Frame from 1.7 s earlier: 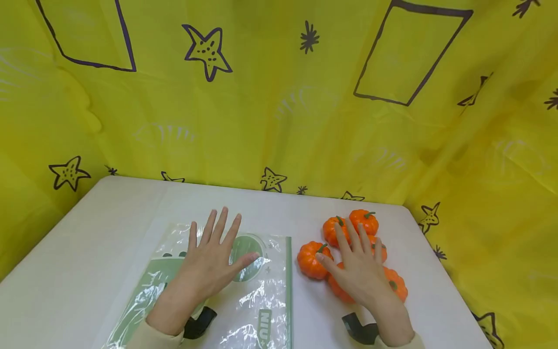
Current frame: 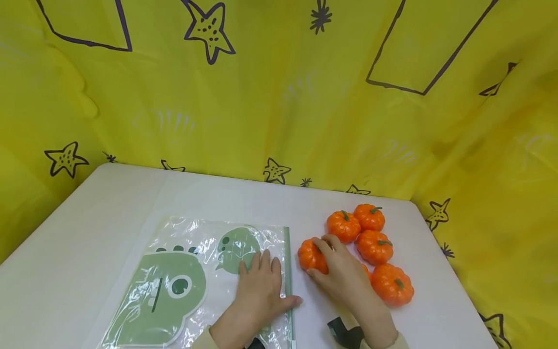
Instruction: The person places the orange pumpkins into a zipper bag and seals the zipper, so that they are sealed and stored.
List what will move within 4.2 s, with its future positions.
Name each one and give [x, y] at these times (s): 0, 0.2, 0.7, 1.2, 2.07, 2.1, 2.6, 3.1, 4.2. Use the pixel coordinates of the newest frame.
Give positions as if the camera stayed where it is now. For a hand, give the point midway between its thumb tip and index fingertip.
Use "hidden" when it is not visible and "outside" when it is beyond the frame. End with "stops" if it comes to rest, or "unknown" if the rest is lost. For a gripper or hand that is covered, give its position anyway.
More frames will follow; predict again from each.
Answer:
clear zipper bag with green dinosaur print: [208, 282] [208, 282] [208, 277] [210, 270] [206, 268] [206, 268] [210, 262] [208, 262] [203, 260]
small orange pumpkin: [315, 256] [314, 255] [313, 256] [313, 256] [300, 253] [299, 254] [296, 248] [291, 248] [282, 247]
left hand: [291, 282] [290, 279] [284, 284] [283, 268] [283, 261] [284, 260] [286, 256] [287, 258] [276, 267]
right hand: [314, 258] [315, 258] [315, 259] [315, 258] [302, 255] [301, 255] [298, 250] stops

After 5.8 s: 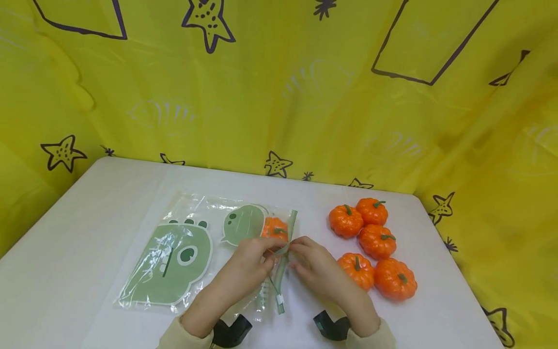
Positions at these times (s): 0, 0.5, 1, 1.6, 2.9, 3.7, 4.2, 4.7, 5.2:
small orange pumpkin: [275, 234] [229, 222] stops
small orange pumpkin: [356, 271] [356, 271] [349, 270] [326, 256] [306, 246] [294, 247] [288, 245] [285, 246] [278, 239]
right hand: [292, 258] [313, 251] [338, 267] [326, 250] [308, 246] [300, 249] [300, 249] [303, 263] [296, 267]

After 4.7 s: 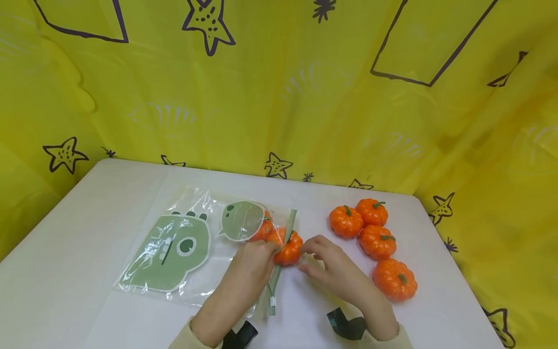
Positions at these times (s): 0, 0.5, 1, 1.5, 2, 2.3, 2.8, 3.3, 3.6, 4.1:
small orange pumpkin: [285, 246] [278, 239] [271, 232] stops
small orange pumpkin: [377, 241] [377, 241] [377, 241] [377, 241] [377, 242] [375, 242] [368, 244] [357, 248] [355, 248] [351, 249]
left hand: [280, 256] [291, 258] stops
right hand: [303, 263] [296, 267] [293, 263] [325, 244] [368, 238] [374, 242] [371, 243] [359, 247] [356, 245] [351, 247]

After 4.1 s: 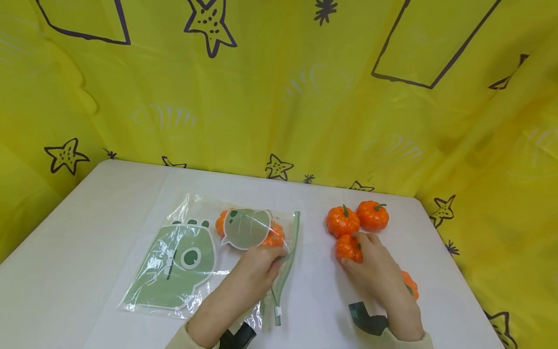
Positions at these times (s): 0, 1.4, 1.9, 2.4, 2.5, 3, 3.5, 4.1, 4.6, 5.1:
small orange pumpkin: [351, 250] [350, 250] [337, 250] [311, 250] [308, 249] [300, 250] [291, 248] [285, 247] [284, 245] [281, 244]
right hand: [352, 248] [351, 249] [337, 250] [311, 251] [308, 251] [308, 252] [304, 250] [302, 264] [300, 265] [296, 268]

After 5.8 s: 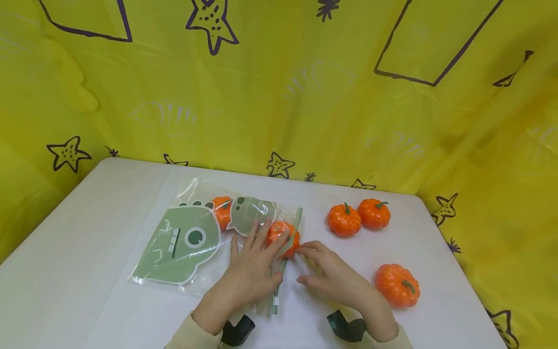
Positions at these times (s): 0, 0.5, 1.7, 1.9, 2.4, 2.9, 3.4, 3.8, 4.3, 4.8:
small orange pumpkin: [283, 239] [283, 237] [280, 230] [280, 230] [279, 228] [280, 229] [280, 224] stops
small orange pumpkin: [344, 220] [344, 220] [344, 220] [344, 220] [344, 220] [344, 220] [344, 220] [343, 220] [340, 222] [329, 222]
left hand: [289, 252] [285, 246] [287, 245] [281, 242] [279, 245] [282, 247] [282, 249] [284, 249] [284, 248] [286, 256]
right hand: [299, 267] [298, 266] [294, 261] [293, 261] [292, 259] [294, 257] [330, 232] [347, 224] [339, 228] [332, 230]

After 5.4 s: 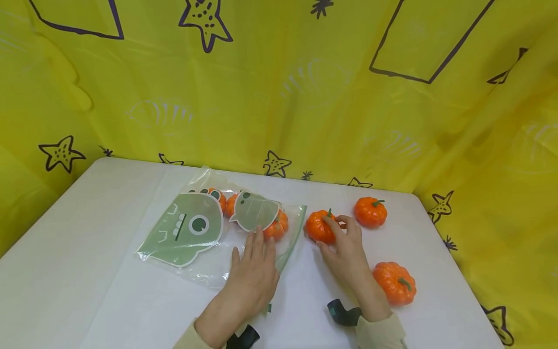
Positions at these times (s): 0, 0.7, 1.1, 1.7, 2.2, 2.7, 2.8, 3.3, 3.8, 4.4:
clear zipper bag with green dinosaur print: [225, 235] [228, 233] [227, 230] [228, 227] [226, 225] [226, 225] [228, 225] [223, 221] [224, 222] [223, 228]
small orange pumpkin: [322, 228] [318, 238] [307, 245] [297, 249] [285, 246] [286, 240] [285, 240] [277, 242] [271, 239] [264, 236]
left hand: [277, 256] [280, 253] [279, 244] [283, 239] [286, 243] [285, 249] [284, 248] [278, 249] [281, 247] [288, 250]
right hand: [325, 232] [321, 241] [313, 242] [298, 247] [290, 253] [296, 247] [297, 249] [299, 258] [293, 264] [292, 264]

